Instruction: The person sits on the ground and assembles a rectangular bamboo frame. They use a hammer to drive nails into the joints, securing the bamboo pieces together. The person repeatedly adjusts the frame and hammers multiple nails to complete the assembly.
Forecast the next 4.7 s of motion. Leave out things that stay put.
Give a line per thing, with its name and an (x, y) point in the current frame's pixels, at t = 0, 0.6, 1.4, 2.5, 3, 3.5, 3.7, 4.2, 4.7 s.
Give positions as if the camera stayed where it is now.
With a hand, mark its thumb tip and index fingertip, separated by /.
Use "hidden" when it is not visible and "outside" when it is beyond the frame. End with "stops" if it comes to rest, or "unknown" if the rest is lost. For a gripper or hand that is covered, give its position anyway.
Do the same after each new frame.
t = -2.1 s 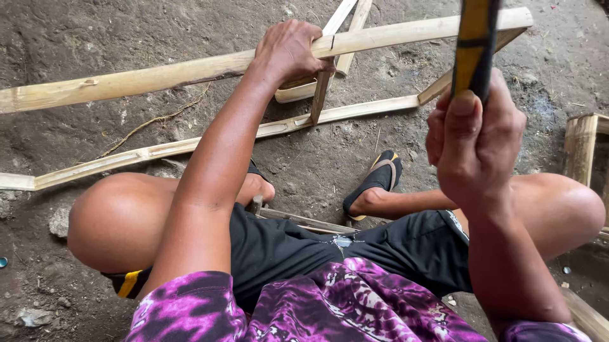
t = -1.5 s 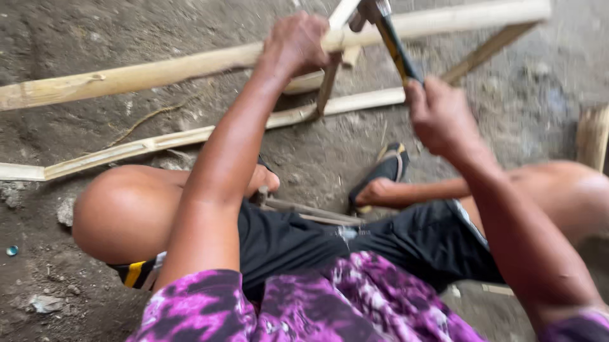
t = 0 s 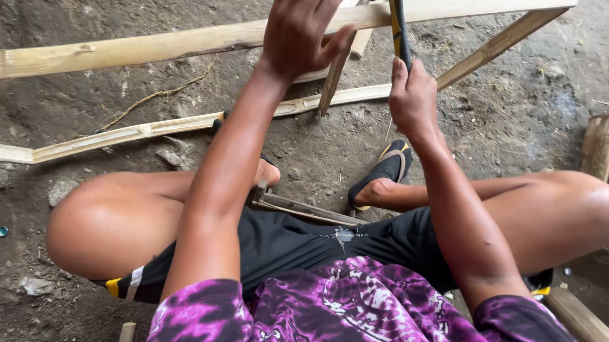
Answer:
claw hammer with yellow and black handle: (400, 33) (406, 26) (407, 27) (445, 25) (441, 20) (439, 38) (421, 51) (424, 49) (423, 39)
long bamboo frame: (241, 63) (255, 81) (255, 81) (240, 47) (232, 54) (237, 49) (239, 51) (240, 52) (235, 55)
small metal nail: hidden hidden hidden (359, 9) (358, 20) (355, 20) (360, 22) stops
right hand: (401, 66)/(403, 84) (398, 72)/(396, 88) (396, 72)/(393, 87) (450, 70)/(439, 88) (444, 45)/(442, 72) (452, 78)/(446, 103) (436, 95)/(432, 118) (432, 97)/(427, 116) (448, 93)/(446, 113)

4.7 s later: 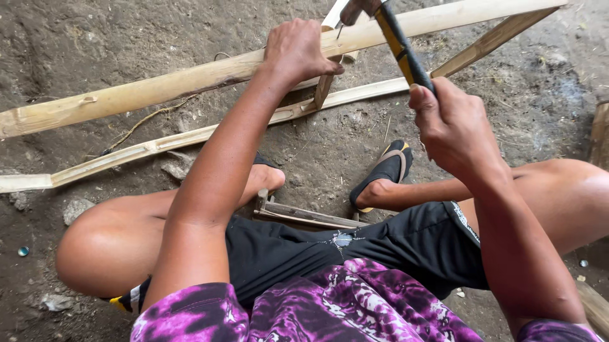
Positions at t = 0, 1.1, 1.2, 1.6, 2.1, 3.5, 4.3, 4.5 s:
claw hammer with yellow and black handle: (398, 46) (522, 115) (377, 61) (370, 114) (365, 146) (380, 138) stops
long bamboo frame: (224, 72) (223, 65) (229, 75) (231, 67) (240, 40) (286, 26) (291, 93) (285, 99)
short bamboo crosspiece: (350, 55) (350, 55) (350, 55) (350, 55) (350, 55) (352, 88) (386, 163) (371, 175)
left hand: (344, 66)/(314, 47) (345, 57)/(315, 43) (342, 59)/(310, 44) (344, 56)/(313, 46) (269, 39)/(242, 22) (232, 46)/(233, 49) (167, 37)/(162, 33) (139, 52)/(131, 38)
right hand: (427, 95)/(428, 114) (459, 73)/(445, 81) (423, 81)/(423, 87) (410, 72)/(424, 88) (389, 155)/(397, 143) (344, 128)/(343, 122) (334, 126)/(339, 116) (326, 127)/(330, 117)

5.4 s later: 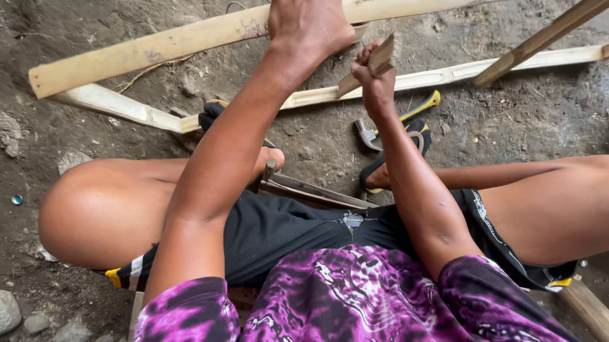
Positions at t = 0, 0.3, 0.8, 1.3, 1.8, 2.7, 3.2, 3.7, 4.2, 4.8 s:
claw hammer with yellow and black handle: (404, 118) (404, 118) (404, 118) (404, 118) (404, 118) (404, 118) (404, 118) (404, 118) (404, 118) (398, 132)
long bamboo frame: (419, 5) (415, 7) (435, 5) (432, 5) (431, 10) outside outside outside outside (454, 4)
short bamboo crosspiece: (367, 66) (357, 64) (356, 47) (357, 47) (351, 58) hidden hidden hidden (342, 66) (342, 66)
small metal nail: hidden hidden hidden hidden hidden hidden hidden hidden (388, 18) outside
left hand: (331, 22)/(323, 16) (337, 21)/(331, 7) (354, 38)/(347, 4) (347, 37)/(355, 2) (366, 46)/(359, 10) (374, 26)/outside (366, 23)/(347, 4) (372, 17)/outside (357, 0)/outside outside
right hand: (356, 71)/(367, 60) (352, 72)/(355, 56) (342, 63)/(341, 61) (350, 56)/(349, 59) (342, 52)/(341, 57) (301, 38)/(297, 44) (306, 38)/(306, 41) (315, 35)/(319, 37) (383, 27)/(385, 45) (372, 140)/(370, 133)

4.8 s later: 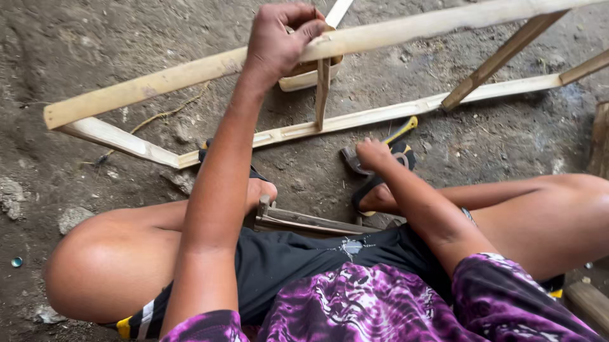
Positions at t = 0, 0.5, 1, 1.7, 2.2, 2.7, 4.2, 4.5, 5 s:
claw hammer with yellow and black handle: (383, 144) (386, 124) (374, 97) (475, 34) (410, 54) (404, 80) (414, 86) (416, 47) (440, 60)
long bamboo frame: (414, 27) (418, 20) (426, 14) (424, 27) (425, 24) (432, 24) (439, 28) (445, 24) (449, 23)
small metal nail: (322, 23) (333, 18) (340, 24) (339, 37) (340, 34) (340, 39) stops
left hand: (328, 26)/(328, 21) (332, 32)/(329, 25) (338, 35)/(340, 28) (342, 42)/(339, 34) (339, 38)/(340, 33) (340, 68)/(333, 28) (310, 52)/(309, 48) (306, 32)/(303, 51) (313, 32)/(303, 51)
right hand: (360, 154)/(357, 148) (361, 147)/(357, 144) (384, 158)/(380, 131) (443, 69)/(439, 76) (420, 79)/(435, 94) (421, 117)/(419, 137) (426, 132)/(425, 153) (432, 103)/(442, 116) (438, 83)/(442, 100)

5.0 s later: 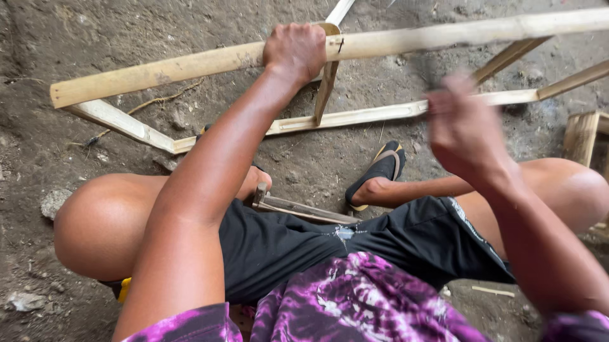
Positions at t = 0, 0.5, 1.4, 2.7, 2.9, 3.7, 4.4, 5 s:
claw hammer with yellow and black handle: (431, 66) (392, 62) (401, 50) (370, 52) (367, 51) (369, 51) (370, 39) (372, 47)
long bamboo frame: (438, 36) (430, 34) (419, 25) (415, 18) stops
left hand: (310, 36)/(299, 54) (311, 33)/(300, 46) (314, 44)/(304, 42) (304, 83)/(299, 78) (304, 84)/(297, 82) (304, 82)/(297, 83) (300, 66)/(296, 60) (325, 7)/(327, 9)
right hand: (429, 87)/(433, 105) (404, 97)/(414, 109) (417, 94)/(418, 107) (374, 83)/(377, 101) (371, 87)/(374, 106) (370, 87)/(369, 105) (371, 75)/(370, 92) (369, 82)/(372, 101)

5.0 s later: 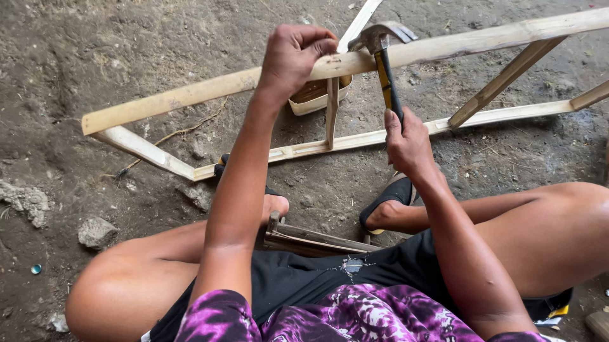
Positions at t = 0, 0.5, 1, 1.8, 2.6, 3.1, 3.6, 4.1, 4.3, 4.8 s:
claw hammer with yellow and black handle: (386, 78) (383, 81) (391, 79) (416, 71) (469, 62) (508, 49) (504, 135) (506, 53) (392, 68) (370, 172)
long bamboo frame: (433, 48) (433, 52) (432, 54) (433, 56) (431, 55) (434, 59) (436, 58) (430, 53) (430, 50) (427, 60)
small metal nail: (336, 48) (337, 55) (343, 58) (341, 64) (341, 66) (341, 66) (341, 66) (341, 66) hidden hidden
left hand: (337, 46)/(339, 47) (337, 50)/(338, 48) (343, 61)/(340, 60) (344, 63)/(342, 59) (321, 97)/(298, 85) (298, 83)/(300, 84) (301, 82)/(301, 85) (295, 83)/(299, 81) (298, 80)/(302, 78) (346, 67)/(344, 66)
right hand: (386, 113)/(390, 130) (384, 117)/(388, 133) (398, 115)/(399, 132) (417, 97)/(424, 106) (475, 107)/(468, 130) (499, 79)/(477, 98) (509, 66)/(485, 107) (494, 73)/(469, 103) (423, 97)/(437, 122) (395, 171)/(388, 166)

